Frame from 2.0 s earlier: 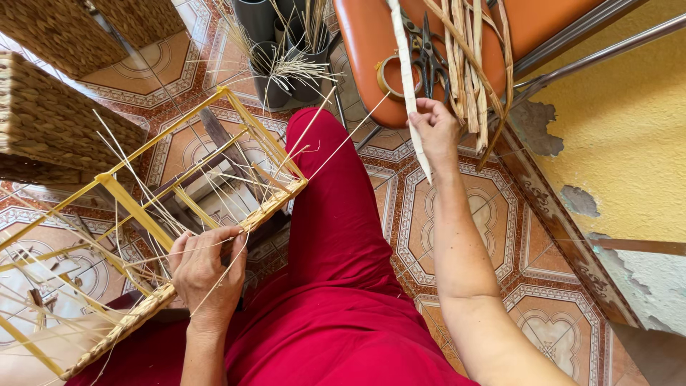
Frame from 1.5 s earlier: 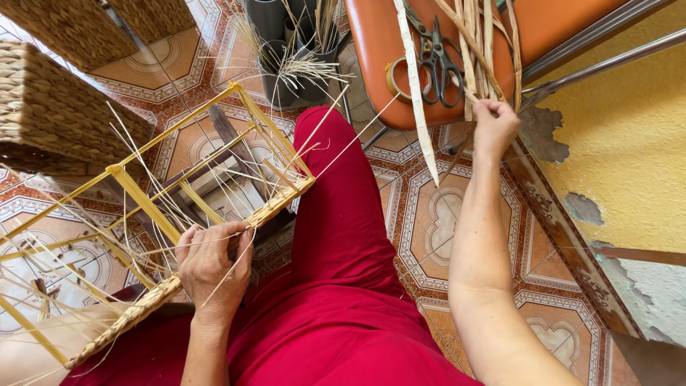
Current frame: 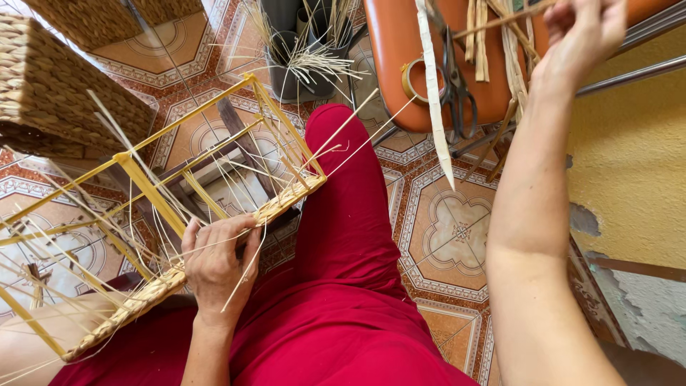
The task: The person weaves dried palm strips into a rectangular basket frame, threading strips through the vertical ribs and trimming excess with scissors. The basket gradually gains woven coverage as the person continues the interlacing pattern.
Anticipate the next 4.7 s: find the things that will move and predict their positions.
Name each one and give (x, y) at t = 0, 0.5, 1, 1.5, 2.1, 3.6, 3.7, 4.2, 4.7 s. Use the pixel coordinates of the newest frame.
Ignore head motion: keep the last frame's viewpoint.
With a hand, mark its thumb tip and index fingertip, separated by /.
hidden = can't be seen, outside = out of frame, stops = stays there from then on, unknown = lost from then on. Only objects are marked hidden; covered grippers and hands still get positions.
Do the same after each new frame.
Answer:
black-handled scissors: (454, 86) (451, 152) (459, 179) (475, 173) (495, 166) (487, 165) (488, 170) (456, 191) (434, 205)
rusty metal scissors: (439, 27) (439, 27) (439, 27) (439, 27) (490, 48) stops
pale flat dried strip: (433, 91) (433, 91) (433, 91) (433, 91) (521, 79) (430, 107) stops
long tan dried strip: hidden hidden hidden hidden hidden (478, 61) (478, 70) (316, 179) (300, 191)
small bunch of flat dried strips: (512, 54) (530, 62) stops
left hand: (257, 224)/(251, 219) (232, 254)/(216, 237) (232, 262)/(224, 250) (240, 266)/(243, 257) (272, 260)/(279, 254) (271, 258)/(280, 250) (275, 259)/(282, 251) (356, 233)/(350, 213) (318, 264)/(315, 219)
right hand: outside (465, 109)/(464, 100) (494, 131)/(490, 130) (446, 86)/(462, 78) (486, 89)/(489, 87) (479, 90)/(480, 93) (479, 102)/(480, 105) (362, 240)/(356, 233) (420, 132)/(419, 133)

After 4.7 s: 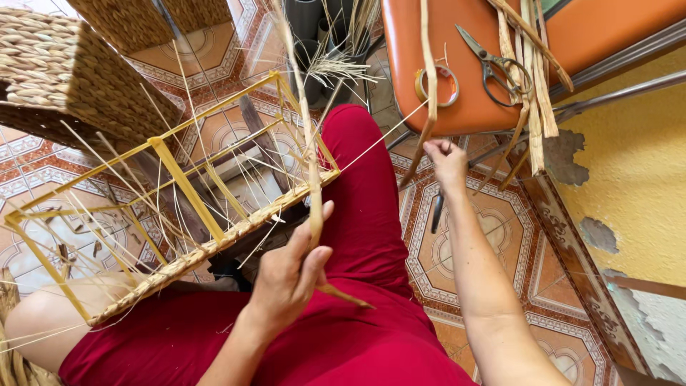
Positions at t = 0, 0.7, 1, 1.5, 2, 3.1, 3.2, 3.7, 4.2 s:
black-handled scissors: (438, 209) (422, 225) (409, 245) (403, 244) (422, 240) (487, 94) (488, 70) (456, 102) (456, 102)
long tan dried strip: (314, 177) (179, 191) (262, 263) (324, 234) (325, 238) (282, 274) (170, 308) (87, 370) outside
left hand: (325, 247)/(326, 204) (177, 273)/(191, 240) (192, 357)/(203, 329) (250, 331)/(266, 319) (258, 326)/(270, 313) (232, 336)/(235, 315) (177, 336)/(172, 316) outside (152, 383)/(167, 367)
right hand: (429, 141)/(428, 142) (435, 154)/(418, 158) (401, 195)/(402, 176) (393, 256)/(416, 212) (413, 259)/(417, 222) (485, 112)/(500, 86) (483, 87)/(501, 64) (454, 162)/(442, 172) (240, 327)/(226, 320)

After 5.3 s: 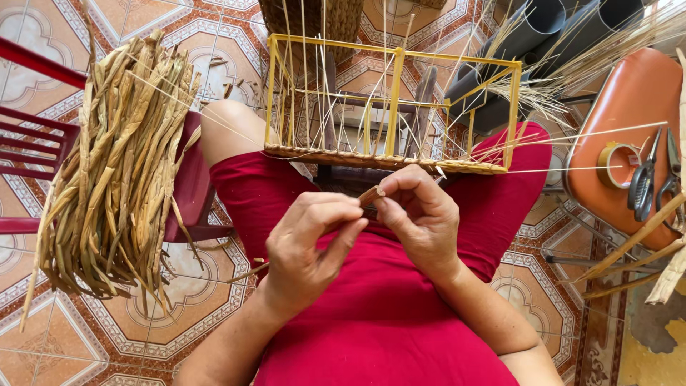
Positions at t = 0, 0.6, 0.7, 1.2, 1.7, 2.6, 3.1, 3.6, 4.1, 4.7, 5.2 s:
long tan dried strip: (359, 200) (340, 222) (341, 222) (277, 264) (379, 211) (366, 200) (347, 185) (280, 215) (281, 226) hidden hidden
split half of a tan strip: hidden hidden hidden hidden hidden hidden hidden (565, 261) (568, 308) (592, 283) outside
left hand: (361, 218)/(350, 208) (372, 208)/(364, 195) (372, 208)/(366, 197) (376, 209)/(369, 205) (375, 208)/(369, 194) (237, 170)/(244, 162) (84, 180)/(96, 180) (26, 174)/(39, 181) (142, 156)/(153, 159) (421, 192)/(425, 168) (479, 249)/(489, 264)
right hand: (381, 201)/(384, 191) (385, 202)/(389, 192) (385, 202)/(390, 192) (384, 209)/(390, 201) (402, 202)/(402, 198) (493, 166)/(480, 159) (642, 193)/(627, 191) outside outside (656, 250)/(651, 242) (668, 235)/(676, 215)

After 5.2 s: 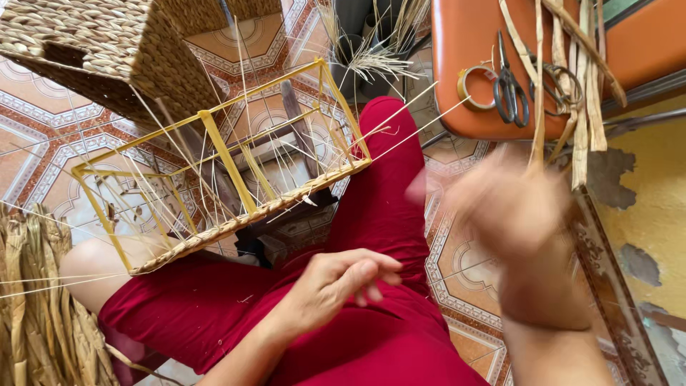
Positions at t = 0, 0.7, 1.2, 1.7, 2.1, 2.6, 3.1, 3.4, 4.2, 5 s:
black-handled scissors: (507, 83) (507, 83) (502, 70) (506, 91) (541, 207) (312, 292) (312, 295) (322, 290) (534, 98) (500, 83)
long tan dried strip: hidden (384, 248) (326, 283) (324, 294) (306, 295) (280, 297) (279, 306) (284, 307) (248, 292) (262, 294)
left hand: (367, 263)/(391, 264) (395, 270)/(394, 258) (299, 250)/(318, 245) (290, 267)/(300, 254) (262, 278)/(269, 263) (272, 292)/(270, 289) (269, 302)/(271, 296) (274, 304)/(276, 295) (169, 318)/(171, 313) (167, 311)/(168, 298)
right hand: (488, 181)/(488, 156) (381, 259)/(360, 236) (505, 94)/(513, 79) (507, 100)/(518, 74) (513, 228)/(541, 162) (319, 337)/(303, 269) (316, 341)/(303, 272) (326, 331)/(316, 267) (515, 109)/(532, 91) (375, 251)/(337, 250)

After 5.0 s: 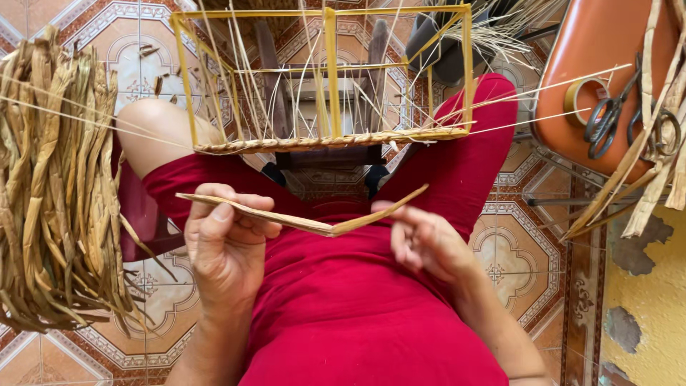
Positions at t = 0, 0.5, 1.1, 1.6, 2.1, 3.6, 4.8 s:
yellow wire basket frame with woven edge: (330, 80) (330, 80) (330, 80) (319, 91) (323, 94) (318, 88) (312, 89)
long tan dried strip: (316, 227) (372, 226) (427, 194) (468, 169) (488, 147) (441, 201) (384, 84)
left hand: (222, 209)/(227, 196) (259, 266)/(261, 257) (340, 196)/(347, 173) (380, 145)/(382, 136) (368, 149)/(381, 140) (383, 141)/(380, 139) (384, 140)/(370, 146)
right hand: (435, 226)/(390, 214) (502, 175)/(488, 170) (628, 200)/(635, 194) (433, 164)/(437, 155) (427, 147)/(430, 139) (407, 151)/(398, 142) (406, 90)/(397, 39)

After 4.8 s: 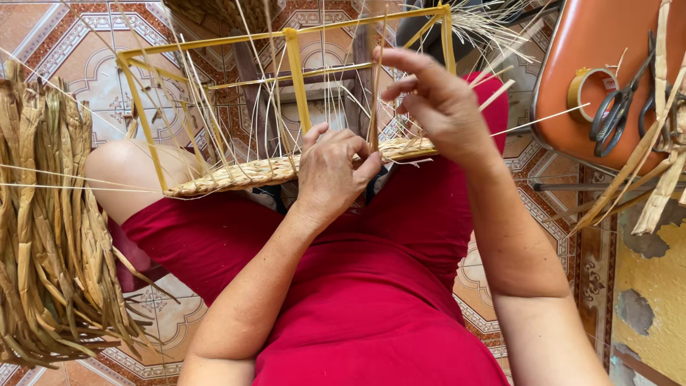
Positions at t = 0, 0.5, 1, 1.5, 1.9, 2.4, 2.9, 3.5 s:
long tan dried strip: (375, 96) (394, 86) (406, 93) (398, 92) (390, 92) (379, 95) (381, 99) (432, 248)

